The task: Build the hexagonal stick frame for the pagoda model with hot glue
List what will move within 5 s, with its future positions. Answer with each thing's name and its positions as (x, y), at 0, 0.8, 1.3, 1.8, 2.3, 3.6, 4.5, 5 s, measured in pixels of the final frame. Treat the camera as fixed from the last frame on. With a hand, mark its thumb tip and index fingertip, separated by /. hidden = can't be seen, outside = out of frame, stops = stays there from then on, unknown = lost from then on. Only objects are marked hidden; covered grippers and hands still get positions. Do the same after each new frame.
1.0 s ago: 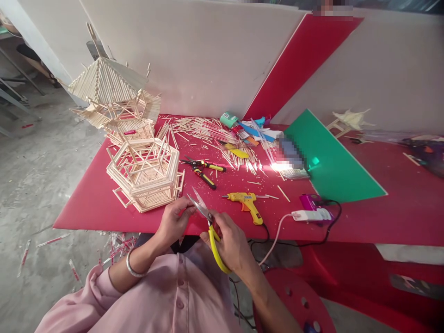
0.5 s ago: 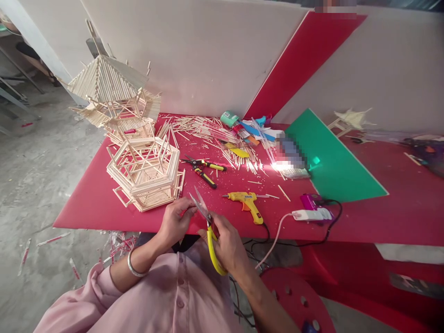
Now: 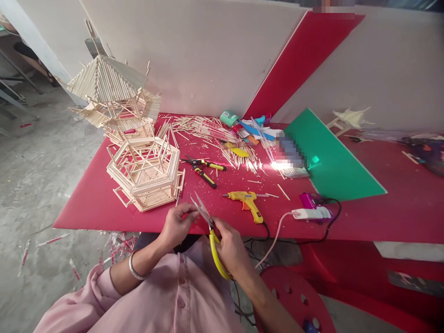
yellow-handled scissors: (212, 231) (212, 237) (215, 236) (205, 215) (199, 211) (201, 210) (212, 224) (213, 223)
short wooden stick: (196, 213) (196, 215) (198, 218) (180, 212) (150, 153) (150, 149) (194, 203) (193, 204)
left hand: (197, 212)/(199, 217) (201, 213)/(198, 218) (201, 219)/(196, 228) (180, 215)/(178, 218) (147, 156)/(142, 160) (142, 149)/(140, 156) (194, 203)/(195, 208) (194, 203)/(194, 210)
right hand: (212, 232)/(206, 218) (210, 236)/(205, 223) (212, 235)/(207, 225) (208, 217)/(210, 204) (200, 212)/(200, 203) (202, 215)/(202, 207) (206, 226)/(209, 213) (207, 225)/(209, 211)

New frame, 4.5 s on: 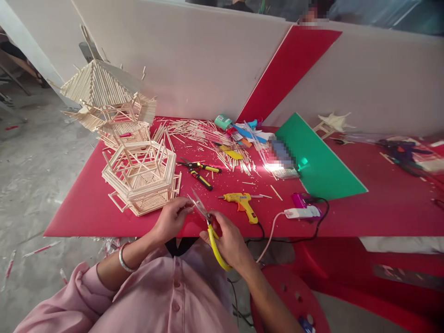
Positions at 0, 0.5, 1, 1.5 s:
short wooden stick: (191, 206) (191, 207) (190, 210) (192, 220)
left hand: (191, 206)/(193, 211) (192, 206)/(192, 213) (191, 208)/(191, 218) (187, 218)/(188, 223)

